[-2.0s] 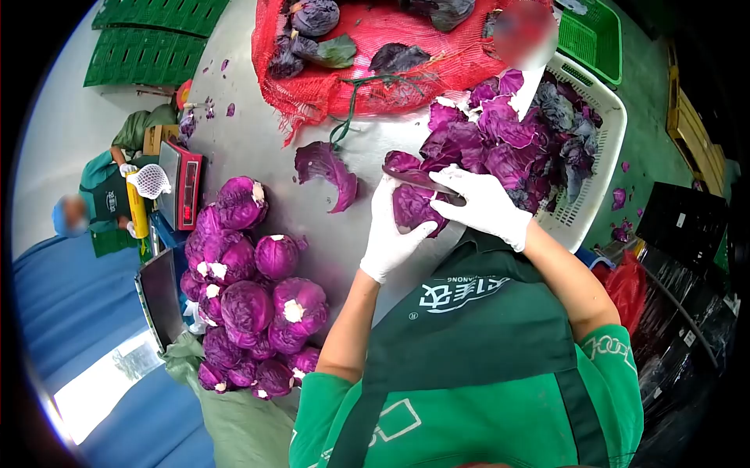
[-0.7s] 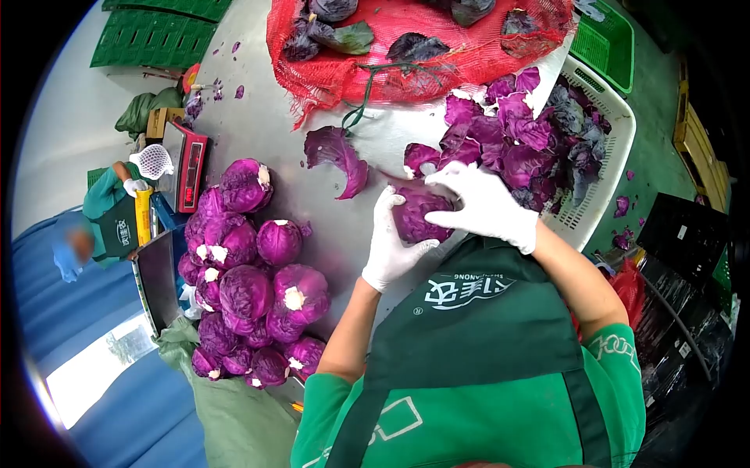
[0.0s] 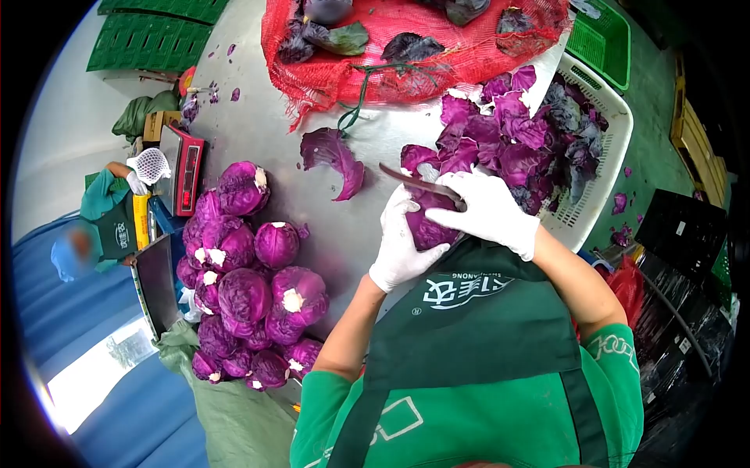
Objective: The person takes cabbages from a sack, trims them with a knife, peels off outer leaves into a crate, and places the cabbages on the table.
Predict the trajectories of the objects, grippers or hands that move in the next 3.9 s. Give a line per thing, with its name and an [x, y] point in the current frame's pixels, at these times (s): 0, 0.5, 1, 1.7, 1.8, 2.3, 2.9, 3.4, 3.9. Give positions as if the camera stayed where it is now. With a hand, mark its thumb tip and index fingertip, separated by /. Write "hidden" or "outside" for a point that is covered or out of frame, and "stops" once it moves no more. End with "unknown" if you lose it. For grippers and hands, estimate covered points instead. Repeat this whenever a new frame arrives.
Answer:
curved knife: [424, 185] [439, 172] [449, 178] [466, 156] [443, 197] [448, 179] [460, 166] [455, 156] [498, 145]
purple cabbage: [429, 219] [440, 219] [438, 224] [412, 222] [408, 217] [422, 210] [432, 202] [437, 201] [438, 194]
left hand: [443, 244]/[416, 203] [447, 249]/[434, 186] [447, 251]/[433, 206] [428, 246]/[385, 197] [424, 236]/[381, 196] [441, 229]/[389, 193] [394, 200]/[432, 188] [423, 197]/[430, 185] [418, 186]/[439, 180]
right hand: [434, 214]/[443, 189] [442, 217]/[451, 186] [455, 193]/[456, 173] [479, 180]/[473, 160] [453, 219]/[449, 189] [466, 198]/[466, 189] [469, 184]/[468, 166] [460, 191]/[465, 175] [472, 181]/[469, 178]

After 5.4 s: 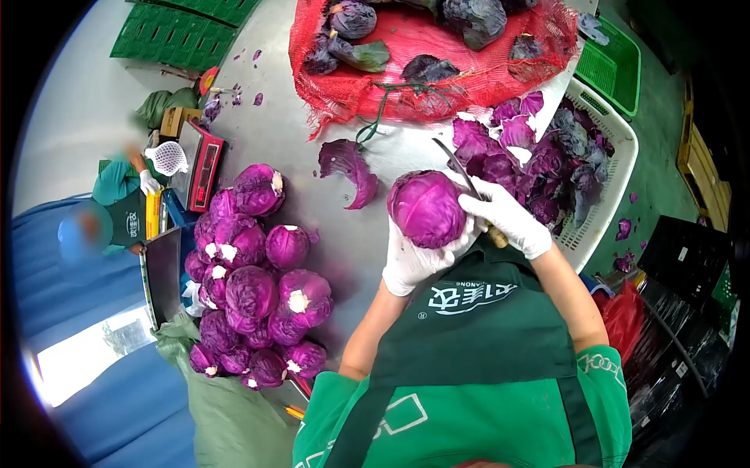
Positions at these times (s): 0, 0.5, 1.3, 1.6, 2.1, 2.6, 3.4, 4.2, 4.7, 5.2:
curved knife: [466, 180] [470, 159] [551, 120] [540, 115] [517, 105] [485, 141] [534, 119] [542, 146] [561, 167] [505, 204]
purple cabbage: [427, 208] [392, 222] [165, 262] [183, 280] [189, 270] stops
purple cabbage: [353, 20] [353, 20] [353, 20] [353, 20] [353, 20] [353, 20] [357, 10] [495, 154] [473, 189] [465, 190]
pile of purple cabbage leaves: [496, 140] [496, 140] [543, 192] [555, 178] stops
gray-green cabbage leaf: hidden hidden hidden hidden hidden hidden hidden [496, 150] [549, 151] hidden
left hand: [393, 197]/[453, 196] [353, 218]/[391, 192] [178, 251]/[151, 259] [182, 271]/[165, 283] [173, 272]/[163, 266] [296, 89]/[298, 63] [378, 12]/outside [456, 122]/[491, 132] [491, 206]/[459, 156] [481, 200]/[453, 153]
right hand: [457, 199]/[447, 174] [444, 189]/[435, 167] [538, 142]/[536, 129] [527, 144]/[525, 133] [503, 135]/[499, 123] [466, 149]/[470, 119] [514, 135]/[512, 117] [519, 156]/[518, 136] [558, 158]/[547, 166] [504, 219]/[508, 213]

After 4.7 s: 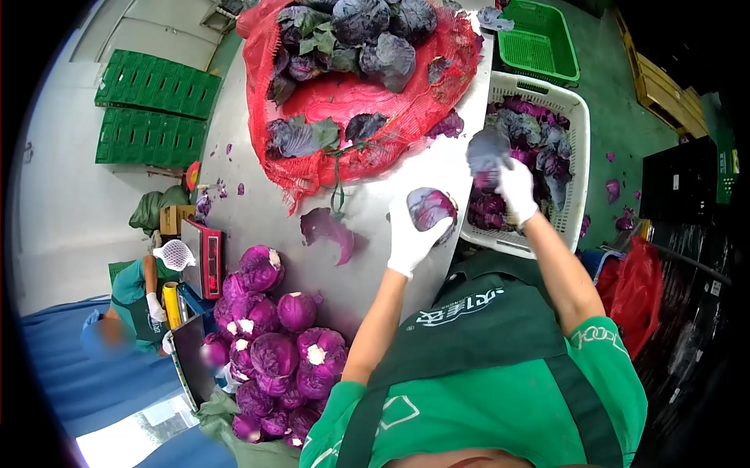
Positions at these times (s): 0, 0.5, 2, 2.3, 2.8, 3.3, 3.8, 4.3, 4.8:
curved knife: [504, 164] [459, 218] [513, 136] [434, 209] [423, 212] [441, 216] [424, 191] [433, 195] [442, 200]
purple cabbage: [429, 215] [423, 218] [416, 237] [418, 233] [421, 230] [417, 233] [422, 225] [418, 215] [425, 213]
left hand: [448, 224]/[407, 192] [437, 222]/[401, 191] [433, 252]/[390, 224] [435, 253]/[391, 215] [437, 242]/[394, 211] [437, 249]/[392, 219] [435, 248]/[404, 202] [436, 226]/[391, 196] [441, 229]/[398, 197]
right hand: [497, 157]/[492, 168] [462, 231]/[465, 225] [504, 155]/[513, 134] [441, 223]/[437, 207] [437, 223]/[428, 204] [432, 226]/[434, 198] [436, 219]/[433, 184] [478, 164]/[484, 165] [445, 203]/[440, 190]

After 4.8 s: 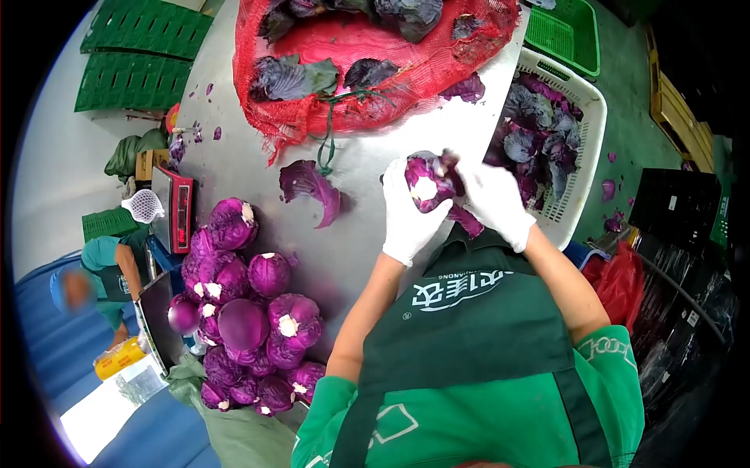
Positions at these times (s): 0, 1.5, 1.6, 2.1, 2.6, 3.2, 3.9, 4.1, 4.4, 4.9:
curved knife: [452, 171] hidden hidden [470, 173] [443, 163] [452, 160] [432, 160] [438, 172] [449, 192] [458, 184]
purple cabbage: [429, 183] [436, 166] [438, 168] [433, 172] [444, 172] [440, 177] [421, 199] [420, 205] [416, 214] [424, 208]
left hand: [446, 203]/[402, 160] [457, 189]/[408, 142] [453, 195]/[415, 140] [455, 198]/[404, 148] [462, 188]/[424, 142] [461, 200]/[416, 151] [433, 203]/[400, 175] [430, 211]/[399, 181] [433, 223]/[398, 188] [443, 225]/[401, 188]
right hand: [456, 176]/[452, 159] [469, 150]/[470, 140] [492, 136]/[494, 131] [459, 183]/[459, 164] [460, 184]/[461, 151] [452, 182]/[460, 161] [443, 177]/[444, 169] [492, 138]/[497, 130] [433, 202]/[438, 184] [488, 147]/[487, 134]

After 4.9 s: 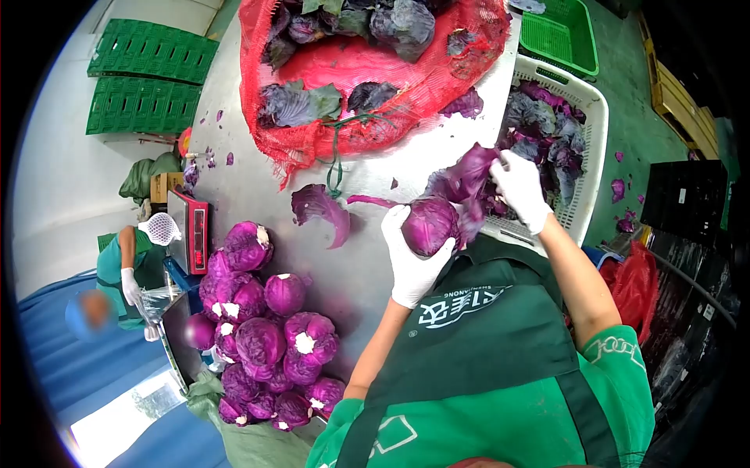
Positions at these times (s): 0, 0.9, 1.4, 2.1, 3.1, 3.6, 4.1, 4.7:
curved knife: [460, 201] [475, 186] [476, 150] [442, 208] [447, 207] [451, 202] [455, 196] [449, 195]
purple cabbage: [429, 226] [443, 226] [443, 241] [424, 240] [424, 232] [416, 232] [428, 231] [423, 233]
purple cabbage leaf strip: [369, 200] [401, 175] [435, 154] [457, 143] stops
left hand: [448, 241]/[405, 209] [460, 247]/[426, 199] [454, 261]/[434, 225] [403, 248]/[410, 220] [402, 230]/[407, 210] [376, 228]/[411, 212] [390, 223]/[420, 209] [408, 230]/[431, 214]
right hand: [488, 162]/[487, 148] [465, 212]/[471, 194] [483, 174]/[484, 168] [446, 258]/[442, 207] [446, 239]/[448, 211] [478, 202]/[477, 181] [447, 219]/[437, 201] [445, 216]/[432, 213]

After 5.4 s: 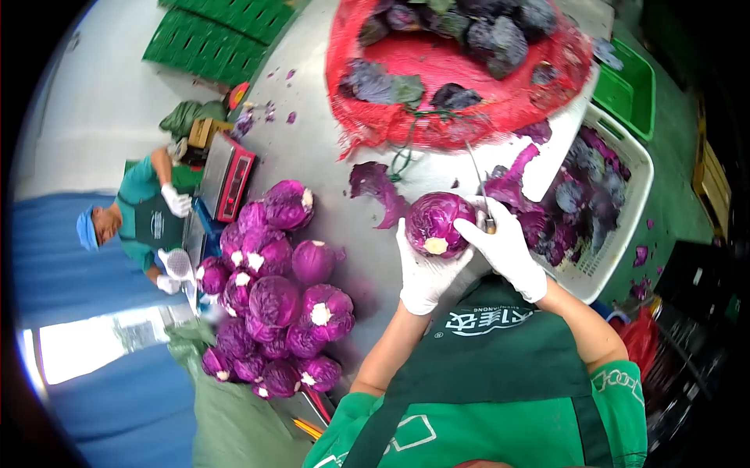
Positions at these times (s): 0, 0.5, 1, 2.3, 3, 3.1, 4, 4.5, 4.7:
curved knife: [484, 199] [396, 205] [456, 187] [578, 155] [495, 171] [492, 176] [574, 151] [519, 205] [506, 192]
purple cabbage: [441, 226] [333, 252] [191, 310] hidden hidden hidden hidden hidden hidden
purple cabbage: [366, 82] [366, 82] [366, 82] [366, 82] [358, 102] [363, 100] [523, 149] [488, 201] [486, 194]
left hand: [399, 220]/[442, 207] [294, 263]/[322, 234] [193, 298]/[174, 313] [336, 69]/[329, 53] [350, 94]/[335, 78] [356, 93]/[335, 76] [534, 185]/[494, 127] [471, 206]/[450, 187] [494, 193]/[452, 173]
right hand: [455, 227]/[469, 205] [391, 242]/[388, 213] [454, 212]/[452, 201] [559, 164]/[559, 152] [497, 187]/[489, 177] [493, 191]/[484, 181] [561, 153]/[553, 144] [493, 233]/[515, 184] [496, 225]/[516, 195]

